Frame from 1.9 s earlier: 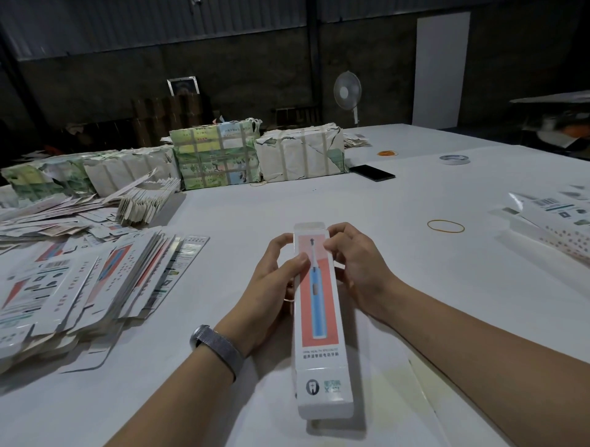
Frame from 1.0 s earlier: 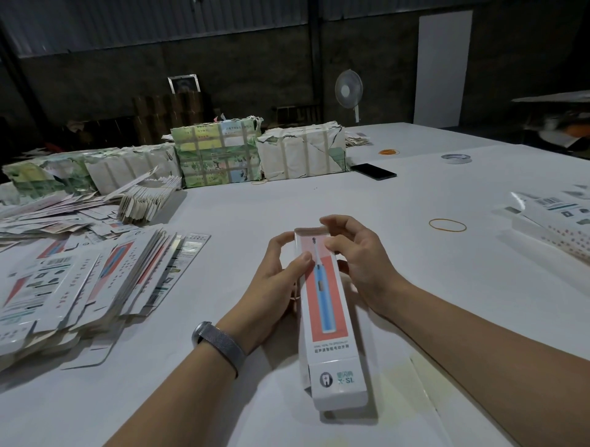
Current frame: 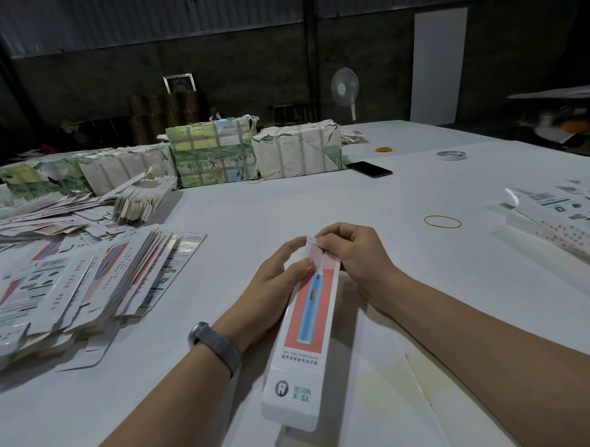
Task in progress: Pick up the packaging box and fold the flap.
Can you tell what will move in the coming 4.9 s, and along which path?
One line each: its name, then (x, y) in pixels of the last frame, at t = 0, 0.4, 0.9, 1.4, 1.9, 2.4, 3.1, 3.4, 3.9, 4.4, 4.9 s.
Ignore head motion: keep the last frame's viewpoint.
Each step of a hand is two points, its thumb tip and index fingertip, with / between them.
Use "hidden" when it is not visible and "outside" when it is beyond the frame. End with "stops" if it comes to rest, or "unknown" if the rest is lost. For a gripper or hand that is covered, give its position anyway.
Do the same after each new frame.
white and pink toothbrush box: (307, 324) (312, 326) (312, 330) (314, 321) (320, 319) (344, 271) outside outside hidden hidden hidden
white and pink toothbrush box: hidden hidden hidden hidden hidden hidden hidden hidden hidden (149, 254) (303, 251)
left hand: (310, 260)/(313, 240) (316, 260)/(310, 232) (316, 265)/(314, 238) (301, 254)/(299, 234) (308, 251)/(301, 233) (308, 241)/(291, 215) (317, 263)/(332, 260) (288, 262)/(301, 256) (166, 259)/(149, 233) (183, 268)/(188, 243) (286, 252)/(282, 228)
right hand: (318, 237)/(314, 244) (324, 234)/(318, 238) (326, 235)/(316, 240) (312, 236)/(317, 232) (318, 225)/(323, 235) (315, 276)/(319, 223) (511, 217)/(501, 202) (310, 257)/(299, 246) (290, 271)/(276, 265) (288, 271)/(274, 263) (306, 229)/(298, 222)

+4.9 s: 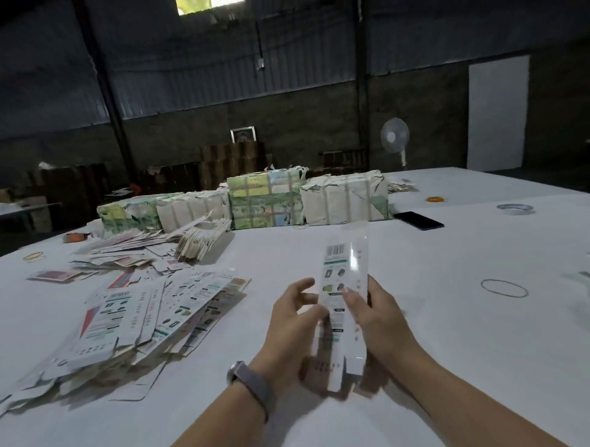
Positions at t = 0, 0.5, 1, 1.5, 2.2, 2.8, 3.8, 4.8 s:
white and pink toothbrush box: (341, 309) (315, 320) (325, 328) (338, 333) (348, 360) (345, 370) (354, 379) (356, 394)
left hand: (324, 307)/(322, 282) (288, 281)/(336, 286) (308, 287)/(339, 293) (326, 290)/(341, 296) (333, 303)/(330, 274) (335, 305)/(330, 287) (343, 310)/(332, 290) (353, 322)/(345, 297)
right hand: (345, 286)/(338, 278) (323, 293)/(315, 274) (330, 295)/(315, 291) (343, 291)/(326, 294) (347, 288)/(343, 267) (348, 300)/(335, 281) (351, 297)/(341, 281) (346, 295)/(344, 301)

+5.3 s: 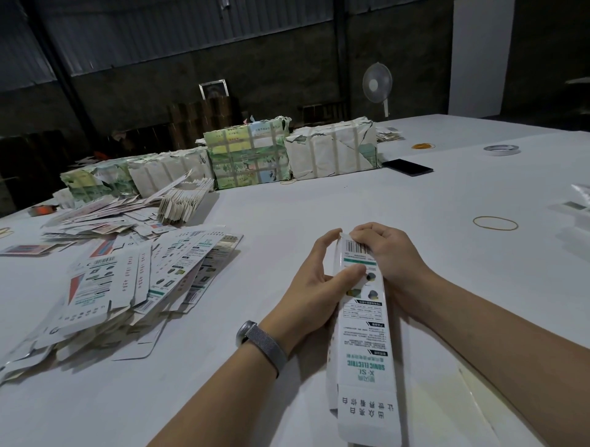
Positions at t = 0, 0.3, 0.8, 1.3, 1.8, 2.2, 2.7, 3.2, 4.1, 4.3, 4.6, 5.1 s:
white and pink toothbrush box: (363, 332) (360, 332) (359, 332) (364, 327) (367, 325) (363, 317) (363, 317) (359, 280) outside outside hidden hidden
left hand: (363, 269)/(346, 230) (360, 267)/(348, 230) (353, 262)/(349, 233) (359, 265)/(343, 234) (361, 265)/(343, 234) (348, 257)/(331, 232) (348, 254)/(334, 229) (325, 235)/(304, 215) (335, 252)/(345, 248) (315, 255)/(325, 245) (266, 239)/(273, 226) (223, 233)/(231, 205)
right hand: (352, 234)/(348, 241) (355, 236)/(347, 236) (358, 238)/(349, 238) (354, 226)/(345, 232) (355, 225)/(336, 224) (340, 236)/(343, 226) (341, 233)/(347, 229) (328, 267)/(329, 232) (476, 253)/(469, 241) (355, 251)/(350, 243) (336, 261)/(327, 257) (331, 259)/(319, 250)

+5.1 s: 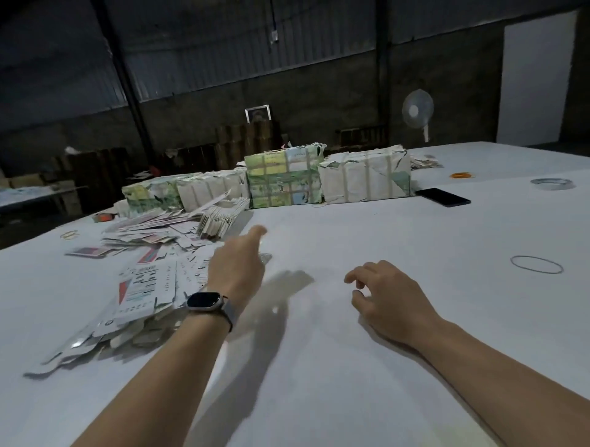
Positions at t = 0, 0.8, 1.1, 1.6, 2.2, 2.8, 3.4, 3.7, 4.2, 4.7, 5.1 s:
white and pink toothbrush box: hidden (354, 305) (352, 305) (355, 310) (355, 306) (355, 311) (360, 320) (356, 325) (360, 331) (362, 335) (362, 338)
left hand: (252, 253)/(262, 227) (353, 260)/(341, 257) (352, 261)/(349, 265) (352, 260)/(345, 270) (343, 257)/(353, 259) (337, 258)/(357, 271) (348, 258)/(353, 254) (337, 255)/(343, 243) (340, 259)/(345, 251) (347, 262)/(350, 257) (348, 263)/(351, 253)
right hand: (353, 287)/(342, 276) (358, 252)/(363, 224) (354, 257)/(351, 230) (353, 260)/(363, 225) (353, 256)/(358, 237) (351, 259)/(362, 240) (363, 254)/(365, 236) (355, 256)/(357, 239) (359, 257)/(354, 247) (365, 258)/(370, 248) (368, 260)/(368, 244)

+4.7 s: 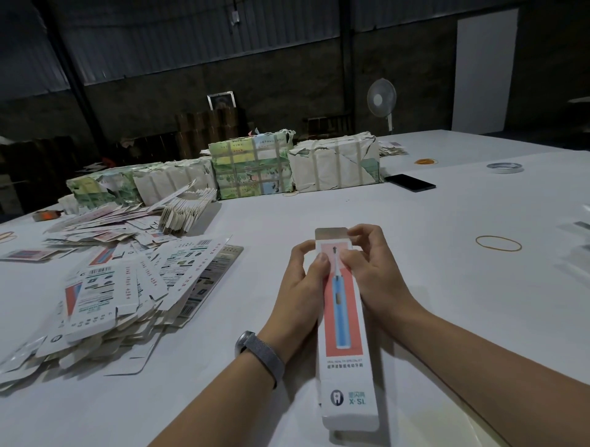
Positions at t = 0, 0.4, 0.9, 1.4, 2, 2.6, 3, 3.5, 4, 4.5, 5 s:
white and pink toothbrush box: (342, 324) (342, 328) (343, 336) (342, 339) (342, 341) (344, 339) (345, 327) (344, 325) (357, 290) outside outside
left hand: (324, 251)/(326, 246) (325, 252)/(328, 242) (336, 255)/(342, 244) (337, 259)/(345, 253) (345, 261)/(342, 242) (337, 257)/(340, 246) (322, 253)/(323, 239) (322, 251)/(320, 240) (320, 240)/(305, 238) (338, 258)/(338, 249) (341, 269)/(354, 273)
right hand: (342, 245)/(347, 235) (344, 248)/(344, 231) (346, 246)/(344, 253) (346, 251)/(342, 259) (350, 243)/(343, 252) (358, 241)/(345, 243) (341, 244)/(341, 240) (340, 240)/(342, 237) (326, 278)/(328, 230) outside (455, 269)/(443, 254)

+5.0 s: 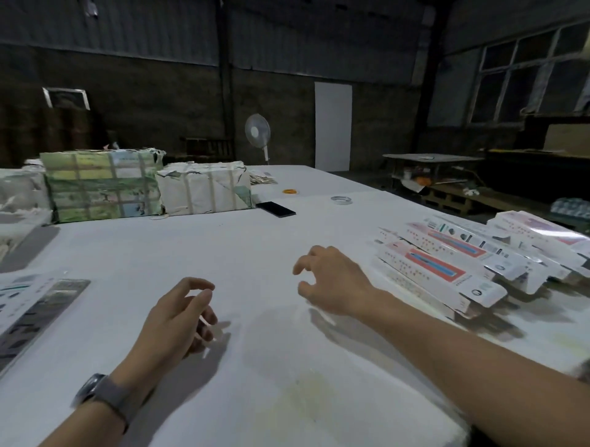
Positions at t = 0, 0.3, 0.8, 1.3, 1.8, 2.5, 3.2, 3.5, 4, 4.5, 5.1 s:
white and pink toothbrush box: hidden hidden outside (179, 242) (199, 294) (196, 303) (200, 300) (194, 304) (191, 307) (217, 322) (214, 338)
left hand: (205, 291)/(216, 292) (182, 296)/(191, 291) (33, 325)/(24, 276) (165, 267)/(164, 230) (165, 266)/(209, 268) (175, 268)/(201, 268) (180, 270)/(211, 270) (192, 266)/(193, 267) (152, 268)/(200, 263) (201, 271)/(209, 271) (187, 268)/(177, 248)
right hand: (298, 279)/(292, 268) (206, 300)/(197, 294) (207, 311)/(198, 312) (202, 290)/(195, 281) (205, 267)/(197, 251) (192, 276)/(186, 264) (176, 293)/(198, 248) (192, 280)/(185, 258) (200, 275)/(186, 262) (222, 262)/(203, 260) (210, 273)/(186, 271)

